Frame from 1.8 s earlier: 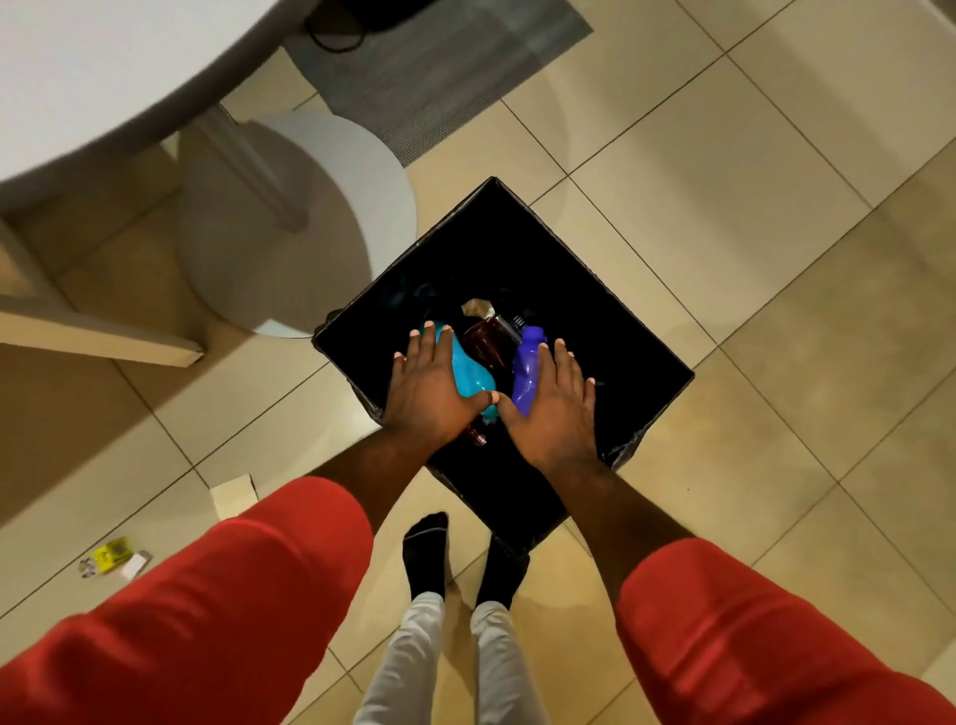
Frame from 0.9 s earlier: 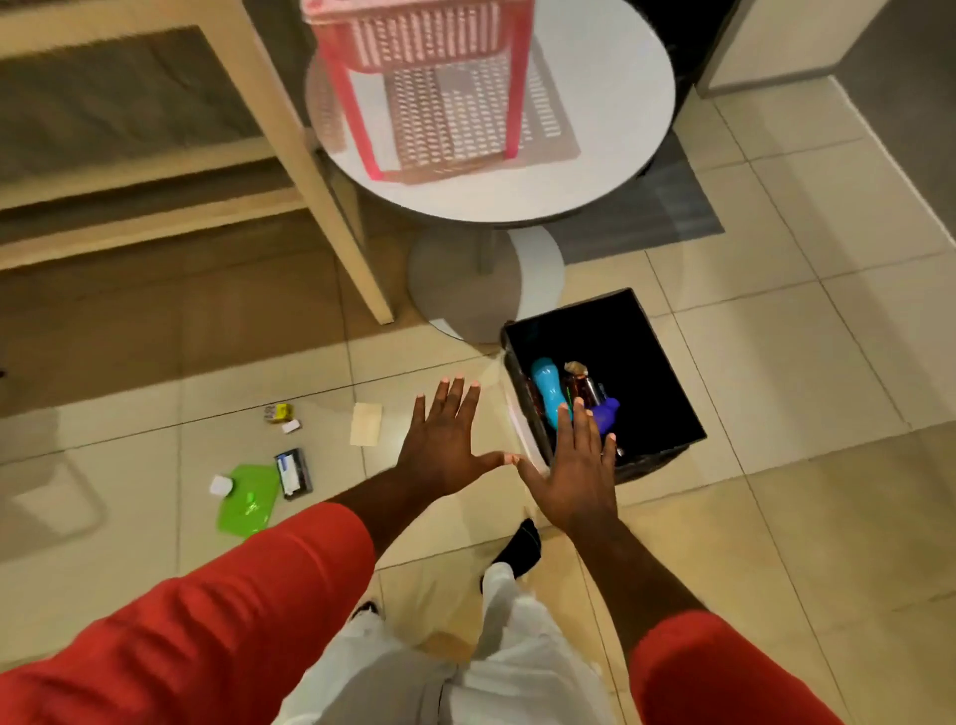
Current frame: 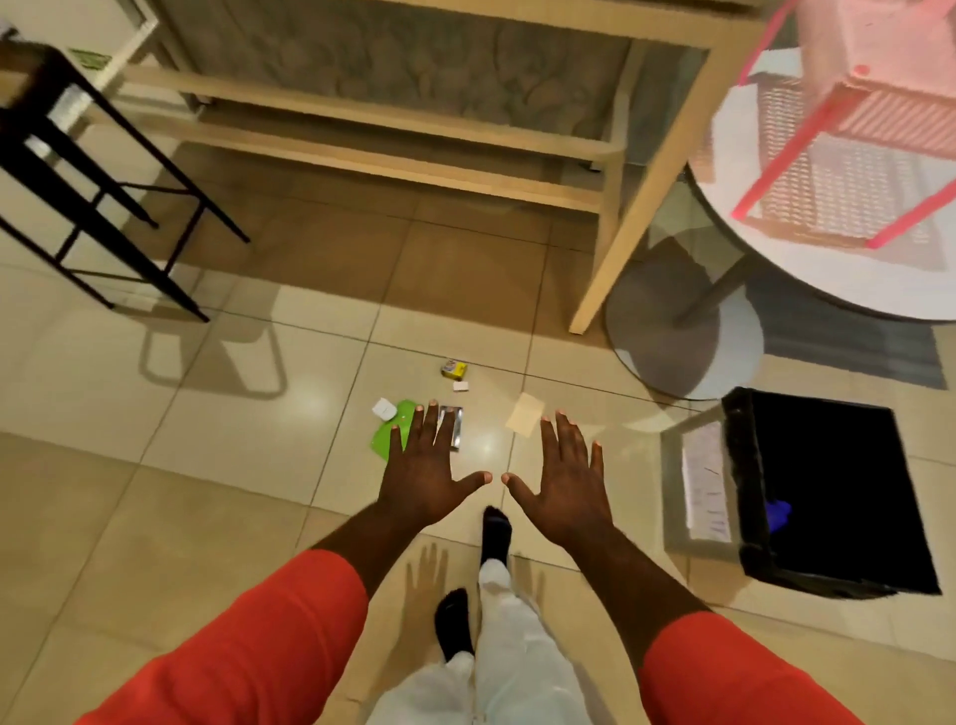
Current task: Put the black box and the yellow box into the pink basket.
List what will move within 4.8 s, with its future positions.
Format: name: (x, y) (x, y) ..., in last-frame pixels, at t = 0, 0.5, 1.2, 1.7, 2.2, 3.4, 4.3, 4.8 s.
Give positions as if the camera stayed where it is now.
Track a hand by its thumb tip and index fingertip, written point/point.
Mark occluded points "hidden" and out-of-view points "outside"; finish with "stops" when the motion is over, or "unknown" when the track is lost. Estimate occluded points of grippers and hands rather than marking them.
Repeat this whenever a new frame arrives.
black box with white label: (450, 428) (450, 428) (450, 428) (452, 426) (443, 409) (438, 359) (589, 194) (863, 66)
small yellow box: (454, 369) (454, 369) (454, 369) (454, 369) (454, 369) (467, 349) (652, 187) outside
left hand: (489, 472)/(447, 407) (435, 406)/(395, 370) (448, 426)/(425, 407) (446, 435)/(438, 430) (436, 404)/(432, 408) (430, 356)/(426, 362) (573, 185)/(571, 189) (843, 56)/(825, 67)
right hand: (507, 472)/(548, 419) (445, 402)/(468, 363) (448, 427)/(463, 401) (454, 436)/(461, 415) (455, 413)/(462, 396) (461, 359)/(477, 340) (637, 190)/(673, 174) (924, 64)/outside

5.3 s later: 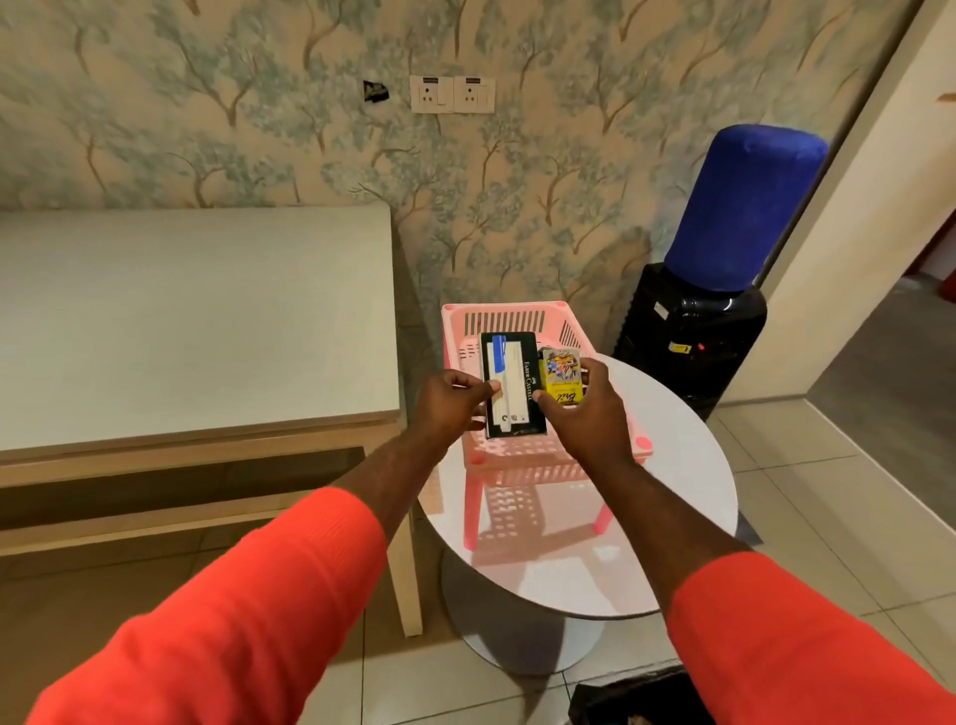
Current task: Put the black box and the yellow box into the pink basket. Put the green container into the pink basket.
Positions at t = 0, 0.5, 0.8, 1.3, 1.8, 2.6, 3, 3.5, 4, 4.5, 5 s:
black box with white label: (512, 384) (506, 396) (505, 415) (496, 424) (505, 429) (493, 426) stops
small yellow box: (562, 377) (544, 381) (537, 396) (531, 404) (538, 438) stops
left hand: (493, 385)/(480, 391) (494, 401)/(481, 397) (483, 417)/(476, 400) (488, 445)/(489, 414) (495, 447)/(498, 422) (489, 497)/(465, 425) (290, 706)/(298, 587) outside outside outside outside
right hand: (538, 394)/(574, 364) (528, 399)/(555, 377) (522, 417)/(546, 393) (513, 427)/(541, 392) (525, 435)/(536, 422) (489, 472)/(529, 418) (300, 679)/(376, 590) outside outside outside outside

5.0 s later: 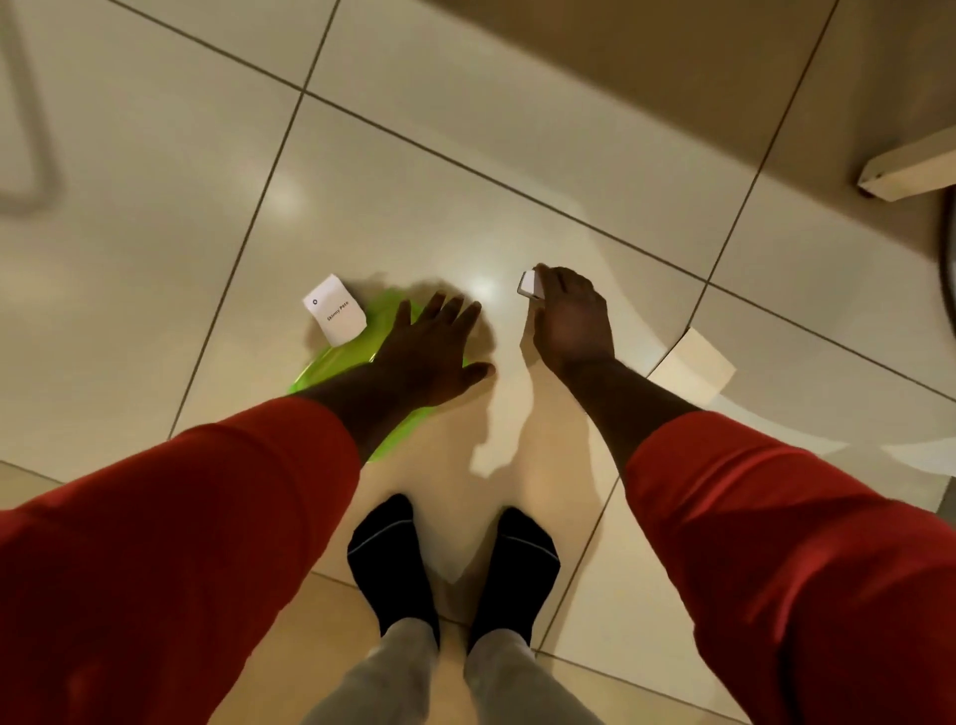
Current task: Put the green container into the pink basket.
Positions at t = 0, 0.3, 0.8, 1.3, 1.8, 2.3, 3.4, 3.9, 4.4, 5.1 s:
green plastic container lid: (363, 363) (363, 363) (363, 363) (384, 379) (435, 425) hidden hidden hidden hidden hidden
small white eraser-like block: (532, 284) (501, 298) (390, 338) (340, 366) (368, 377) hidden hidden hidden hidden hidden
left hand: (488, 363)/(473, 297) (472, 333)/(446, 292) (380, 345)/(372, 353) (331, 364)/(320, 371) (362, 375)/(348, 374) unknown
right hand: (547, 311)/(545, 273) (515, 325)/(518, 295) (397, 366)/(409, 328) (454, 355)/(452, 342) (556, 387)/(555, 370) unknown

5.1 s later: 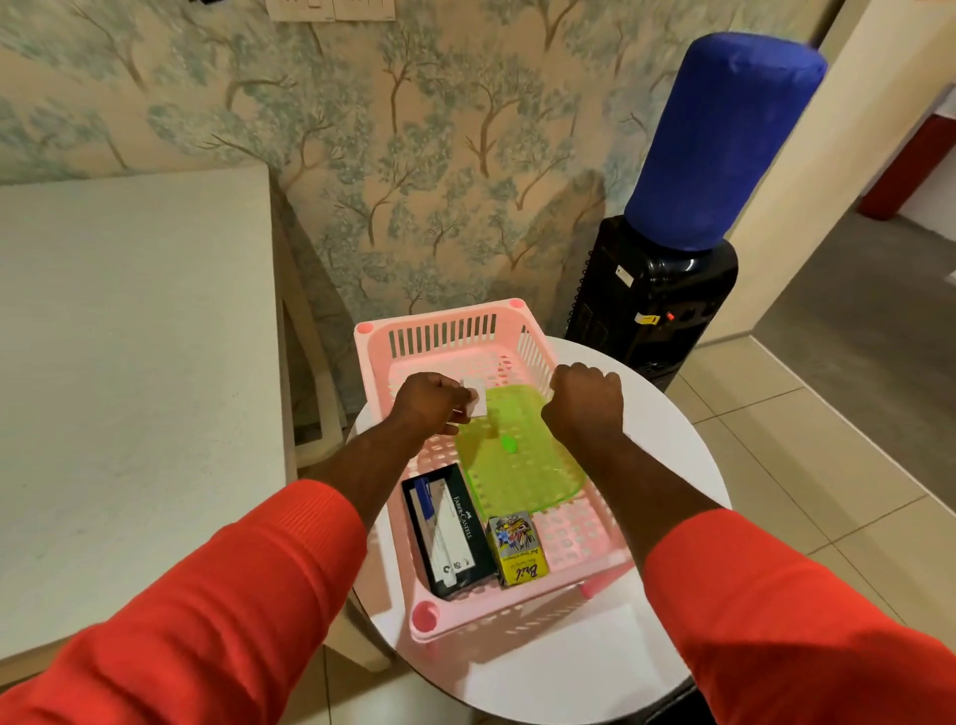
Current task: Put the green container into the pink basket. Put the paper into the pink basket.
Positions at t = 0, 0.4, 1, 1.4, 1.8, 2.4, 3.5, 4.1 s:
small white eraser-like block: (475, 401) (474, 396) (439, 441) hidden hidden hidden hidden hidden
left hand: (475, 395)/(463, 396) (471, 394)/(464, 399) (435, 391)/(429, 373) (427, 401)/(414, 376) (420, 431)/(404, 395) outside/(308, 622) outside outside
right hand: (562, 406)/(562, 390) (474, 414)/(472, 372) (430, 454)/(426, 431) (427, 457)/(433, 453) (428, 460)/(437, 424) outside/(424, 605) outside outside

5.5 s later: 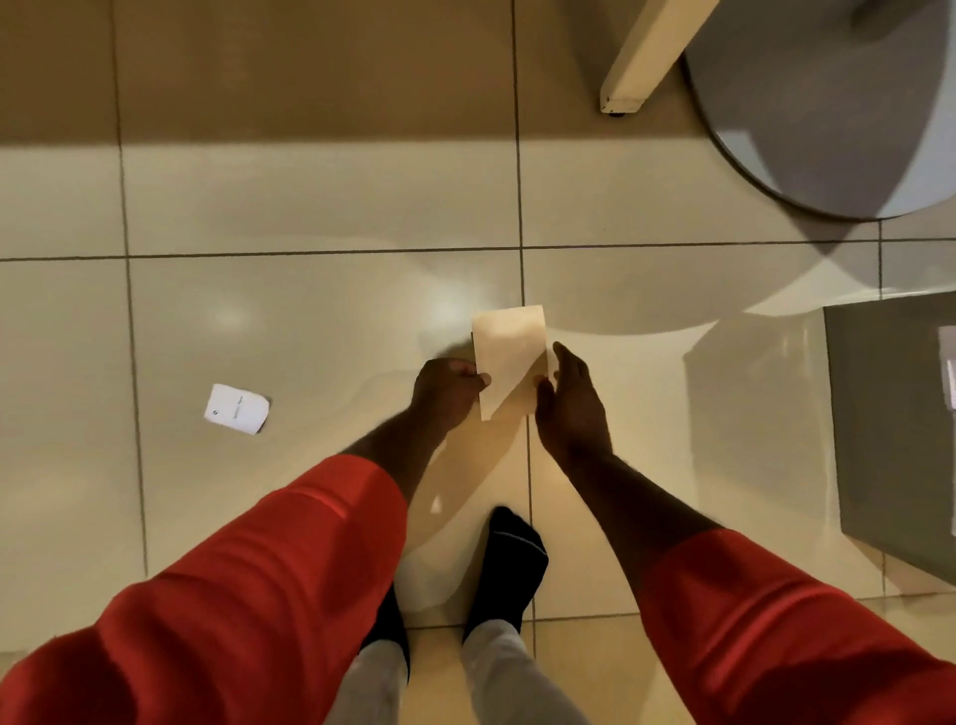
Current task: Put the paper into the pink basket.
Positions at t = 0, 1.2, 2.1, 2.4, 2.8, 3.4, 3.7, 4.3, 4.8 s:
beige paper sheet: (511, 362) (184, 492) outside outside hidden hidden hidden hidden hidden
white paper tag: (236, 408) (214, 418) (91, 452) outside hidden hidden hidden hidden hidden
left hand: (482, 382)/(475, 384) (175, 522)/(167, 526) outside unknown
right hand: (540, 381)/(551, 349) (231, 428)/(236, 410) (114, 451)/(117, 463) outside unknown

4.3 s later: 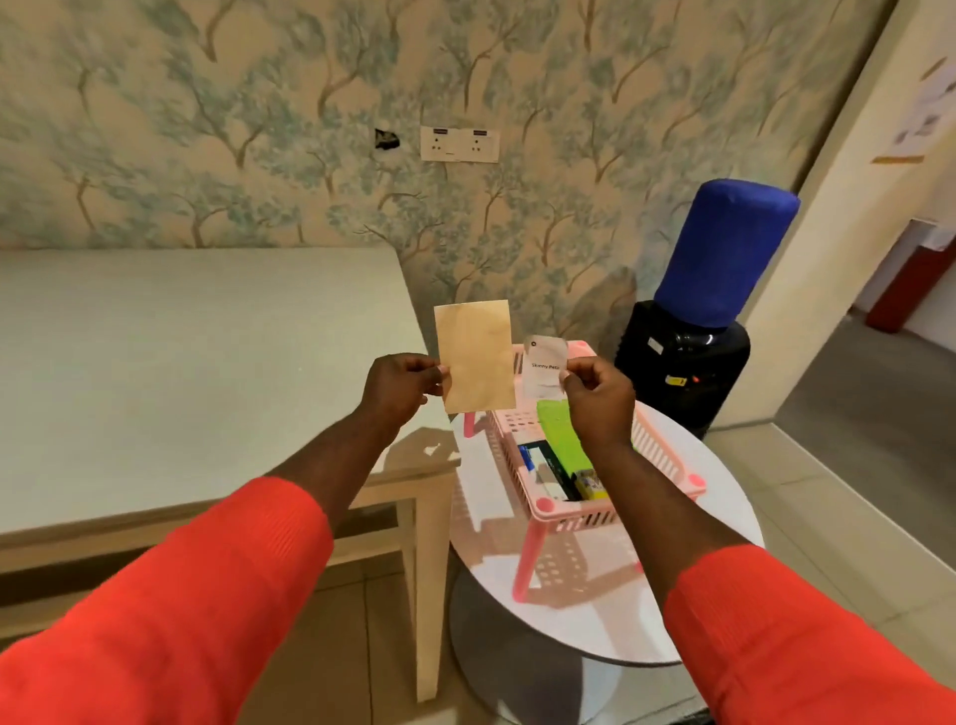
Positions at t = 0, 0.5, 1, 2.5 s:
beige paper sheet: (475, 356) (506, 332) (522, 340) (538, 380)
white paper tag: (545, 366) (538, 391) (519, 409) (515, 411)
left hand: (443, 370)/(444, 371) (482, 338)/(480, 341) (499, 345)/(499, 349) (523, 367)/(513, 352)
right hand: (564, 379)/(562, 373) (550, 396)/(553, 391) (538, 399)/(536, 401) (555, 373)/(544, 360)

